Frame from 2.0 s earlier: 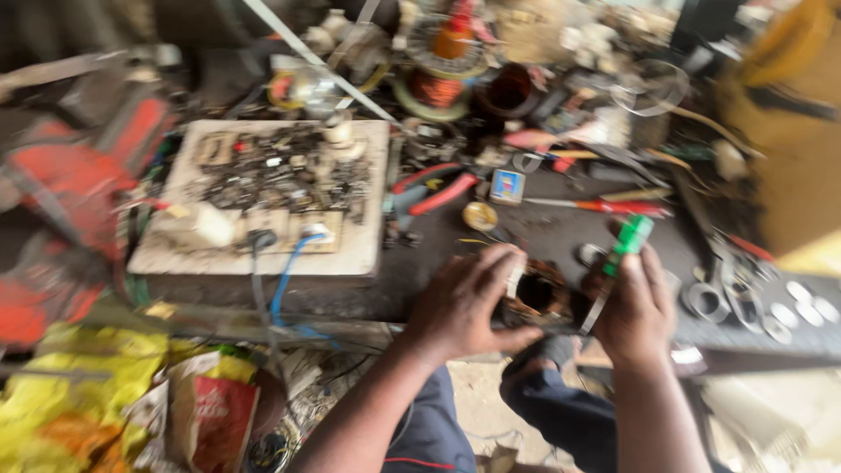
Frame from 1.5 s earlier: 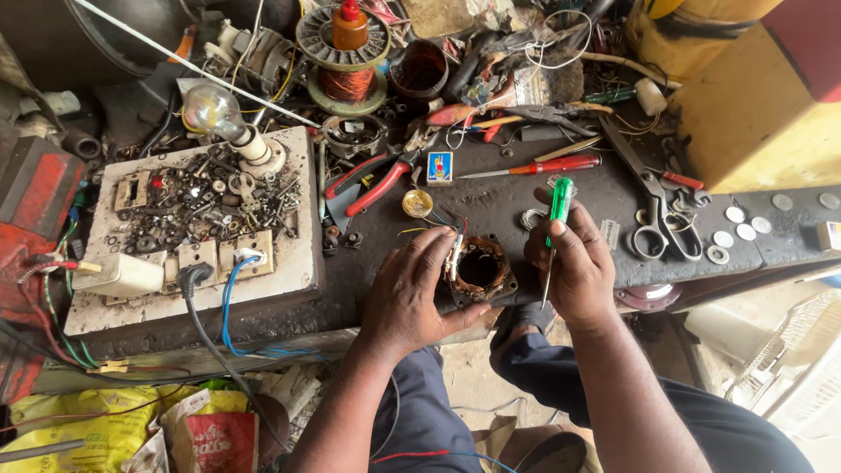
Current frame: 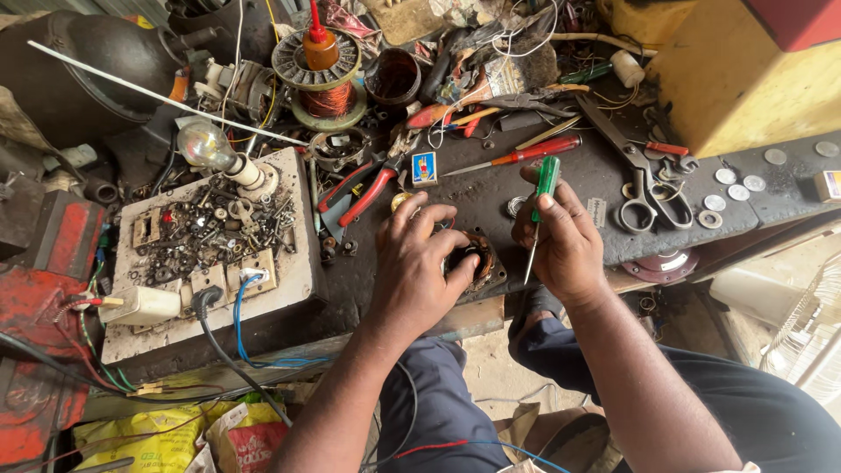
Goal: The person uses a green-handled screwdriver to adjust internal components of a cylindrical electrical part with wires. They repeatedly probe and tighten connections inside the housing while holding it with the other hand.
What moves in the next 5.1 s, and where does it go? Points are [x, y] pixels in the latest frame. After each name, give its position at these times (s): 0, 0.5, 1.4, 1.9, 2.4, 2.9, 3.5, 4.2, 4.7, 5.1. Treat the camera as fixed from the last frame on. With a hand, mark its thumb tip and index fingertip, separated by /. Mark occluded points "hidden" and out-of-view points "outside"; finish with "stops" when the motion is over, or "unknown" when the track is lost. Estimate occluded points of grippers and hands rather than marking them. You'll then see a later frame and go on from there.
green-handled screwdriver: [540, 210] [538, 211] [502, 140] stops
copper-wound motor stator with wires: [473, 263] [473, 260] [478, 260] [478, 261] [483, 262] [483, 263] [491, 259] [496, 257] [502, 259] [503, 255]
double-edge razor blade: [595, 212] [595, 212] [595, 212] [589, 225] [607, 252] [526, 248] hidden hidden hidden hidden
left hand: [472, 263]/[461, 247] [458, 267]/[452, 265] [459, 261]/[453, 258] [459, 261]/[451, 261] [460, 267]/[452, 263] [457, 269]/[452, 268] [462, 271]/[454, 267] [476, 280]/[455, 269] [481, 278]/[461, 264] [484, 277]/[462, 263]
right hand: [543, 198]/[524, 173] [540, 200]/[522, 174] [583, 183]/[589, 151] [593, 277]/[582, 228] [621, 265]/[609, 253] [531, 250]/[524, 239] [486, 256]/[482, 240] [477, 257]/[469, 242] [481, 258]/[474, 247] [484, 256]/[480, 244]

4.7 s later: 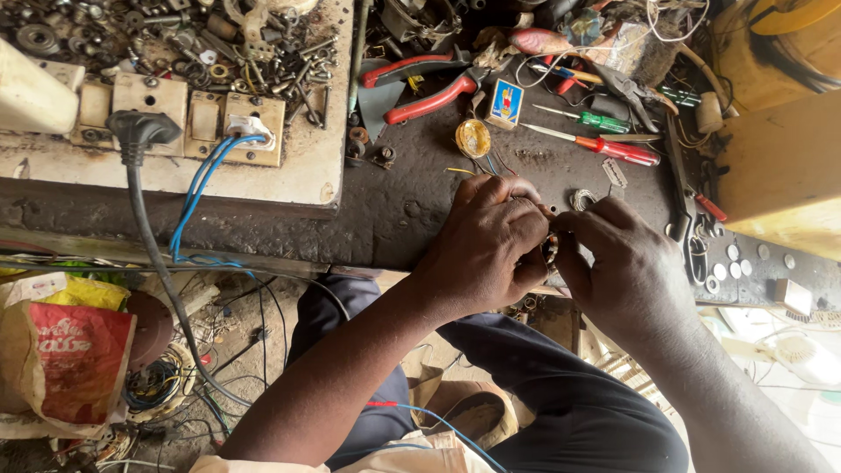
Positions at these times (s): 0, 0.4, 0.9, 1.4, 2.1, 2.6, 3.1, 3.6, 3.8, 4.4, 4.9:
copper-wound motor stator with wires: [551, 247] [551, 242] [526, 235] [526, 229] [541, 231] [528, 237] stops
double-edge razor blade: hidden hidden hidden hidden [662, 274] [726, 219] [705, 183] stops
hacksaw blade piece: [617, 228] [617, 228] [617, 228] [617, 228] [617, 228] [617, 228] [649, 223] [669, 211] [656, 215] stops
left hand: [544, 266]/[536, 242] [548, 266]/[539, 241] [548, 256]/[544, 228] [561, 248]/[554, 235] [548, 199]/[549, 198] [547, 184]/[542, 184] [538, 179]/[530, 175] [491, 159]/[483, 157] [492, 184]/[487, 181] [460, 187]/[453, 196] [467, 189]/[462, 197]
right hand: [559, 245]/[555, 227] [562, 243]/[559, 226] [542, 243]/[556, 224] [554, 241]/[563, 216] [673, 291]/[687, 277] [717, 234]/[754, 207] [594, 294]/[633, 247] [639, 255]/[665, 226] [647, 251]/[667, 224] [653, 250]/[670, 225] [648, 252]/[682, 221]

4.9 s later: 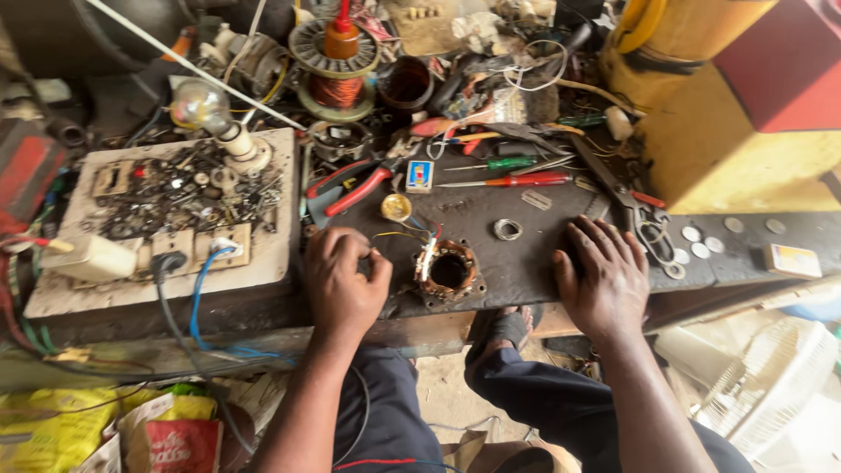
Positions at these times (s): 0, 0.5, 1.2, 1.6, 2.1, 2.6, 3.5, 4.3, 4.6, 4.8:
left hand: [371, 251]/[362, 256] [372, 251]/[361, 253] [348, 258]/[342, 260] [348, 255]/[337, 254] [341, 255]/[342, 249] [349, 262]/[348, 250] [398, 307]/[390, 307] [401, 305]/[393, 305] [393, 301]/[386, 297] [395, 293]/[388, 287]
right hand: [561, 253]/[578, 220] [569, 256]/[617, 205] [564, 258]/[606, 212] [562, 258]/[602, 214] [560, 260]/[600, 218] [556, 255]/[593, 217] [531, 261]/[564, 210] [445, 309]/[410, 209] [453, 308]/[426, 212] [456, 313]/[434, 218]

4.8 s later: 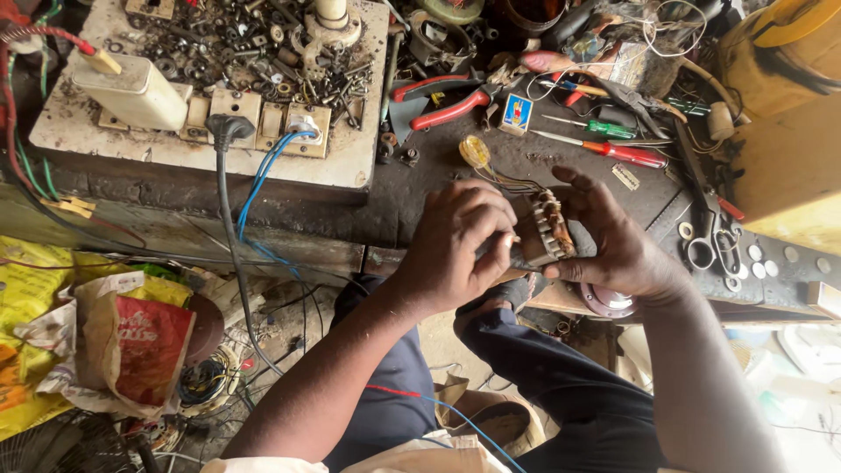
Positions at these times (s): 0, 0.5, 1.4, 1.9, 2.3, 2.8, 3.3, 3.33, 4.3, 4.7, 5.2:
copper-wound motor stator with wires: [545, 227] [562, 227] [588, 235] [588, 235] [588, 235] [588, 235] [588, 235] [588, 235] [600, 230] stops
double-edge razor blade: [626, 176] [626, 176] [622, 173] [608, 243] [599, 265] [586, 314] [608, 286] [610, 286] hidden hidden hidden
left hand: [508, 239]/[505, 230] [553, 234]/[560, 221] [574, 235]/[582, 227] [571, 232]/[562, 228] [565, 226]/[575, 208] [572, 242]/[574, 231] [592, 242]/[588, 236] [594, 243]/[589, 237] [587, 241]/[582, 231] stops
right hand: [550, 276]/[558, 167] [561, 276]/[588, 176] [623, 208]/[632, 177] [603, 294]/[620, 247] [628, 295]/[620, 264] [609, 330]/[626, 318] [627, 309]/[645, 297] [629, 307]/[646, 296] [593, 261]/[608, 255] [589, 265]/[599, 261] [587, 265]/[597, 261]

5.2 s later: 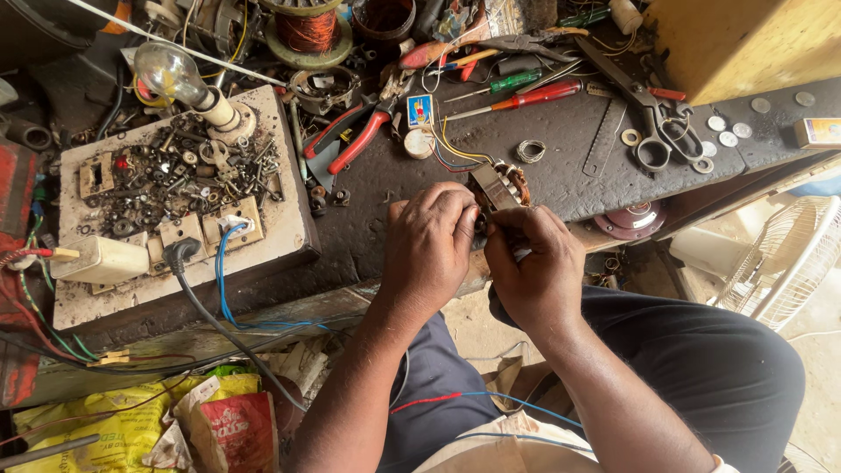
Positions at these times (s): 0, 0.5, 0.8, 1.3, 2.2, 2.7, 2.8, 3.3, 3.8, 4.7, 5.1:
copper-wound motor stator with wires: [498, 191] [494, 191] [495, 192] [501, 192] [503, 202] [494, 196] [493, 197] [504, 204] [504, 204] [506, 209] [491, 209]
double-edge razor blade: hidden hidden hidden hidden [571, 220] [535, 231] [527, 233] [491, 243] [589, 138] [580, 134] [574, 138]
left hand: [474, 210]/[472, 202] [472, 210]/[470, 201] [472, 210]/[470, 201] [471, 211]/[469, 203] [439, 217]/[438, 212] [427, 211]/[433, 215] [428, 212]/[433, 215] [394, 234]/[398, 225] [511, 275]/[496, 185] [514, 246]/[504, 140] [499, 254]/[477, 144]
right hand: [493, 228]/[498, 222] [492, 230]/[497, 222] [491, 230]/[497, 222] [493, 227]/[500, 220] [573, 234]/[582, 226] [489, 235]/[497, 223] [485, 233]/[493, 218] [502, 259]/[507, 244] [598, 153]/[604, 146] [595, 145]/[601, 140] [592, 149]/[596, 143]

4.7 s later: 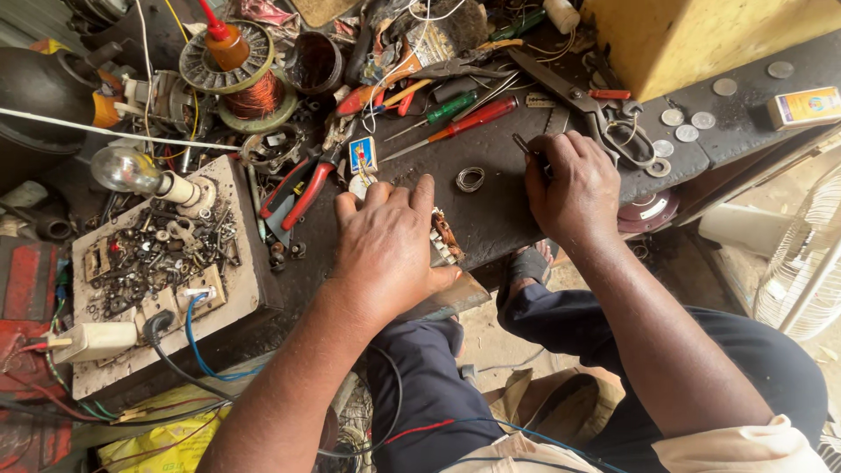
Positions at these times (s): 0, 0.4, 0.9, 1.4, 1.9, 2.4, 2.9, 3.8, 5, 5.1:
copper-wound motor stator with wires: [440, 242] [425, 244] [399, 265] [408, 266] stops
small round flux tin: [361, 184] [361, 184] [361, 184] [361, 184] [361, 184] [361, 184] [361, 184] hidden [423, 190] [426, 193]
double-edge razor blade: [522, 145] [519, 148] [519, 149] [519, 152] [523, 160] [524, 161] [524, 172] stops
left hand: [453, 277]/[423, 176] [437, 288]/[394, 187] [414, 307]/[352, 233] [424, 306]/[360, 246] [422, 305]/[356, 243] [424, 308]/[350, 242] [424, 310]/[352, 247] [381, 193]/[354, 164] [414, 202]/[424, 169] [417, 203]/[427, 171]
right hand: [532, 158]/[535, 152] [531, 161]/[534, 154] [530, 162]/[533, 160] [528, 165]/[529, 159] [526, 170]/[533, 171] [530, 175]/[536, 171] [529, 175]/[539, 169] [531, 174]/[538, 166] stops

